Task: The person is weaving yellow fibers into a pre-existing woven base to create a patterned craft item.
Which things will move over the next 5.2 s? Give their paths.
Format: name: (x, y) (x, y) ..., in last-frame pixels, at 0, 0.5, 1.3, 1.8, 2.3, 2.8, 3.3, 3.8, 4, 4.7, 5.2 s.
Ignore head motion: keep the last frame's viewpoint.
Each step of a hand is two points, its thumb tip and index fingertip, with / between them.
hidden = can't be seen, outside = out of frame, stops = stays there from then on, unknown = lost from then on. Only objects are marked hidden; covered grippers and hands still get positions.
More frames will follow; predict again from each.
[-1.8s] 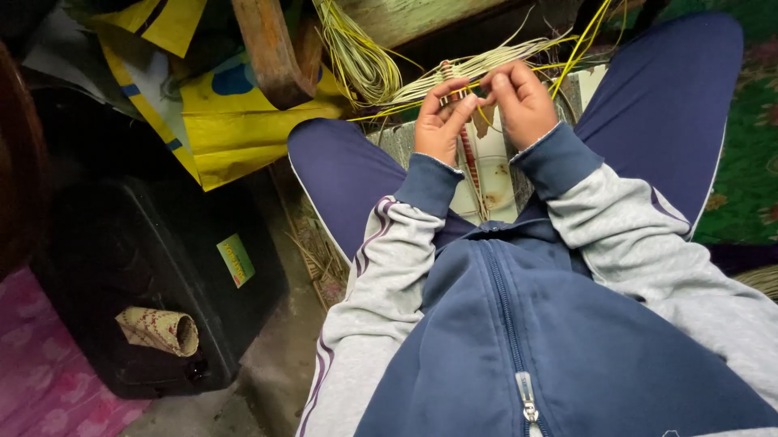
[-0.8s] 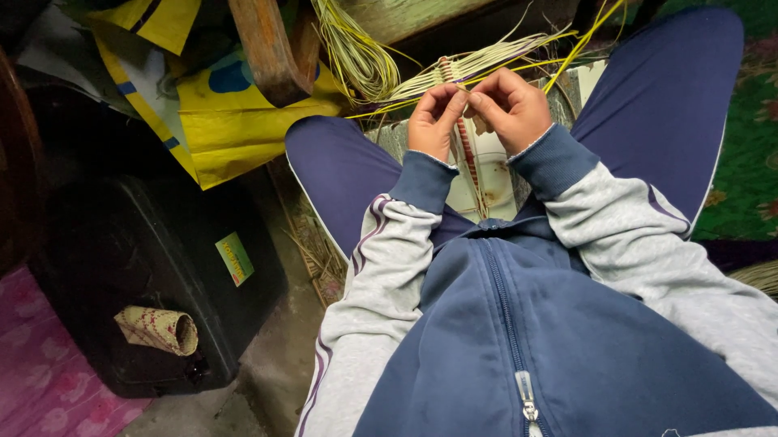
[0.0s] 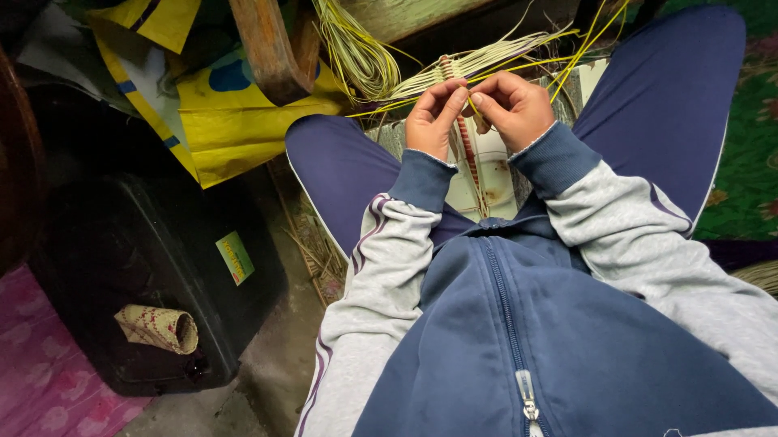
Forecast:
yellow weaving fiber strands: (472, 92) (463, 83) (453, 86) (451, 87) (449, 85) (447, 89) (449, 86) (451, 85) (449, 84) (454, 85) (456, 84)
left hand: (461, 95)/(461, 85) (442, 89)/(446, 83) (416, 85)/(413, 82) (416, 88)/(412, 86) (422, 87)/(420, 84) (449, 97)/(448, 91) (451, 98)/(451, 92) (448, 96)/(449, 92) (426, 93)/(425, 90) (436, 93)/(434, 85) (438, 92)/(439, 93)
right hand: (476, 101)/(476, 101) (473, 99)/(471, 94) (477, 92)/(479, 92) (476, 88)/(479, 87) (474, 91)/(476, 91) (463, 100)/(467, 98) (467, 98)/(467, 95) (470, 94)/(473, 93) (473, 90)/(474, 87) (485, 95)/(484, 87) (480, 87)/(484, 82)

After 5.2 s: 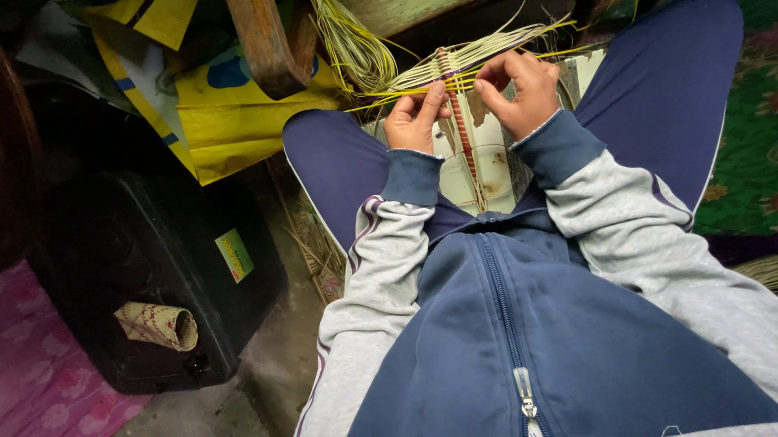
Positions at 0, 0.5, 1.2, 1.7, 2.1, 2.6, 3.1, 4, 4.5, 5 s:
yellow weaving fiber strands: (455, 83) (455, 81) (457, 89) (466, 89) (459, 95) (455, 84) (454, 85) (469, 76) (472, 76) (474, 70)
left hand: (437, 90)/(438, 92) (438, 90)/(440, 90) (457, 97)/(452, 86) (450, 96)/(451, 87) (467, 105)/(464, 93) (448, 94)/(451, 93) (455, 98)/(457, 93) (472, 98)/(470, 89) (466, 100)/(464, 98) (440, 92)/(438, 89)
right hand: (479, 85)/(483, 81) (479, 81)/(484, 76) (472, 90)/(476, 86) (471, 100)/(470, 95) (473, 99)/(476, 94) (466, 103)/(468, 100) (472, 101)/(471, 101) (478, 99)/(481, 93) (488, 98)/(486, 92) (526, 50)/(544, 27)

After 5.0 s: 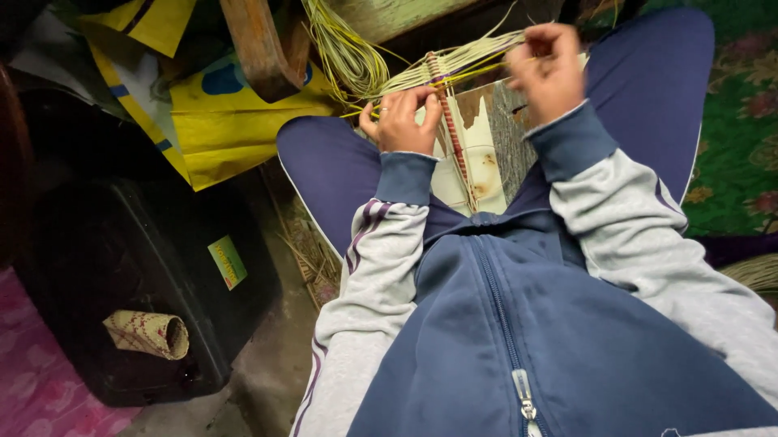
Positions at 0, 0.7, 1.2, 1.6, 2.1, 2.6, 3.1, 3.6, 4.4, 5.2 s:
yellow weaving fiber strands: (464, 75) (465, 73) (473, 75) (485, 73) (480, 79) (480, 79) (481, 67) (487, 73) (491, 68) (474, 77)
left hand: (432, 97)/(430, 94) (436, 95)/(436, 88) (455, 100)/(453, 95) (442, 105)/(442, 104) (450, 100)/(447, 96) (455, 103)/(450, 96) (421, 103)/(420, 100) (448, 106)/(444, 101) (441, 96)/(440, 92) (428, 99)/(431, 100)
right hand: (514, 55)/(531, 32) (511, 52)/(513, 60) (465, 89)/(465, 90) (554, 33)/(554, 41) (480, 76)/(483, 78) (461, 91)/(462, 90) (550, 28)/(555, 37) (461, 91)/(467, 92) (524, 51)/(526, 58) (542, 41)/(494, 88)

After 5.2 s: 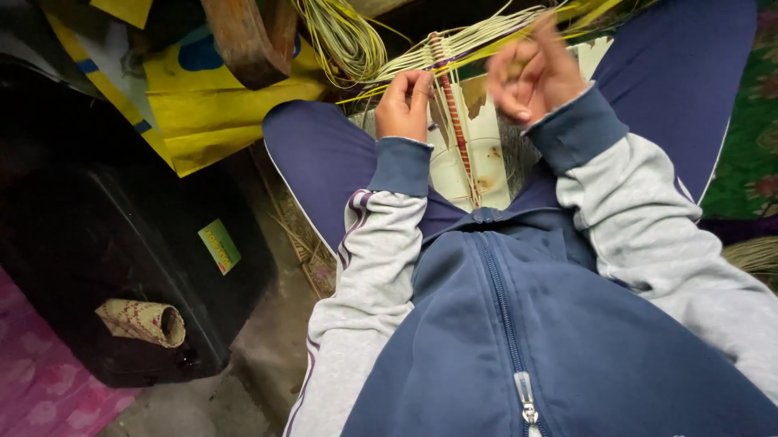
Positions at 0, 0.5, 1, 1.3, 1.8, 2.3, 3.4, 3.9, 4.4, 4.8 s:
yellow weaving fiber strands: (477, 56) (470, 64) (471, 63) (467, 68) (465, 67) (459, 66) (460, 70) (460, 71) (455, 70) (452, 69)
left hand: (425, 79)/(428, 80) (443, 85)/(441, 87) (418, 93)/(425, 88) (431, 80)/(443, 87) (432, 83)/(444, 84) (435, 88)/(438, 84) (396, 94)/(403, 86) (417, 80)/(426, 85) (421, 80)/(433, 82) (421, 80)/(433, 85)
right hand: (556, 18)/(498, 70) (480, 77)/(468, 71) (494, 77)/(496, 80) (483, 73)/(487, 75) (478, 68)/(479, 72) (473, 71)/(475, 71) (487, 60)/(494, 40) (494, 71)/(498, 76) (471, 76)/(465, 75) (471, 67)/(473, 75)

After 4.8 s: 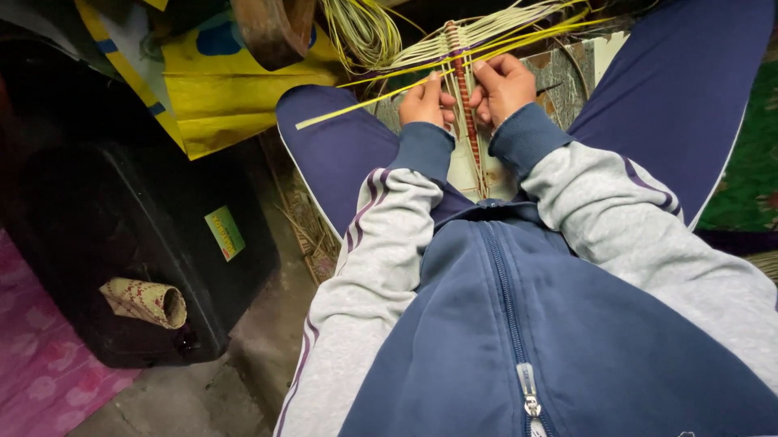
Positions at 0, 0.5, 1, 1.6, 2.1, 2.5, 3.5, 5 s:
left hand: (431, 75)/(442, 82) (443, 74)/(453, 80) (435, 76)/(444, 80) (410, 79)/(420, 80) (406, 73)/(421, 82) (429, 76)/(437, 79) (430, 77)/(438, 81) (420, 77)/(425, 83)
right hand: (481, 64)/(483, 72) (499, 65)/(486, 67) (480, 63)/(480, 70) stops

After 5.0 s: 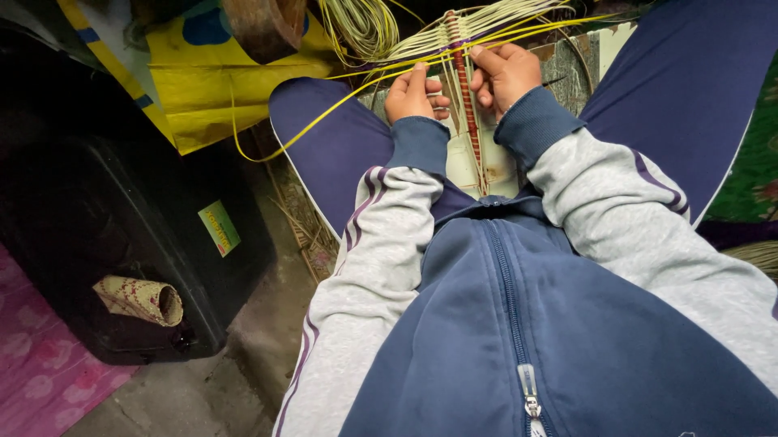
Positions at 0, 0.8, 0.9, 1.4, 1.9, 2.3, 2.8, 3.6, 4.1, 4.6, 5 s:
yellow weaving fiber strands: (450, 55) (456, 57) (456, 58) (456, 55) (447, 52) (438, 52) (395, 57) (448, 50) (454, 49) (460, 49) (465, 48)
left hand: (416, 65)/(422, 72) (442, 67)/(448, 69) (441, 66)/(450, 70) (436, 65)/(444, 75) (352, 69)/(354, 51) (367, 61)/(370, 54) (383, 64)/(367, 61) (352, 60)/(363, 58) (384, 46)/(404, 48) (502, 114)/(507, 104) (529, 167)/(531, 159)
right hand: (479, 50)/(477, 60) (476, 56)/(476, 63) (477, 57)/(474, 62) (482, 56)/(472, 61) (489, 54)/(484, 62) (469, 54)/(462, 49) (400, 68)/(401, 59) (612, 6)/(615, 18) outside (541, 24)/(536, 21) (582, 8)/outside

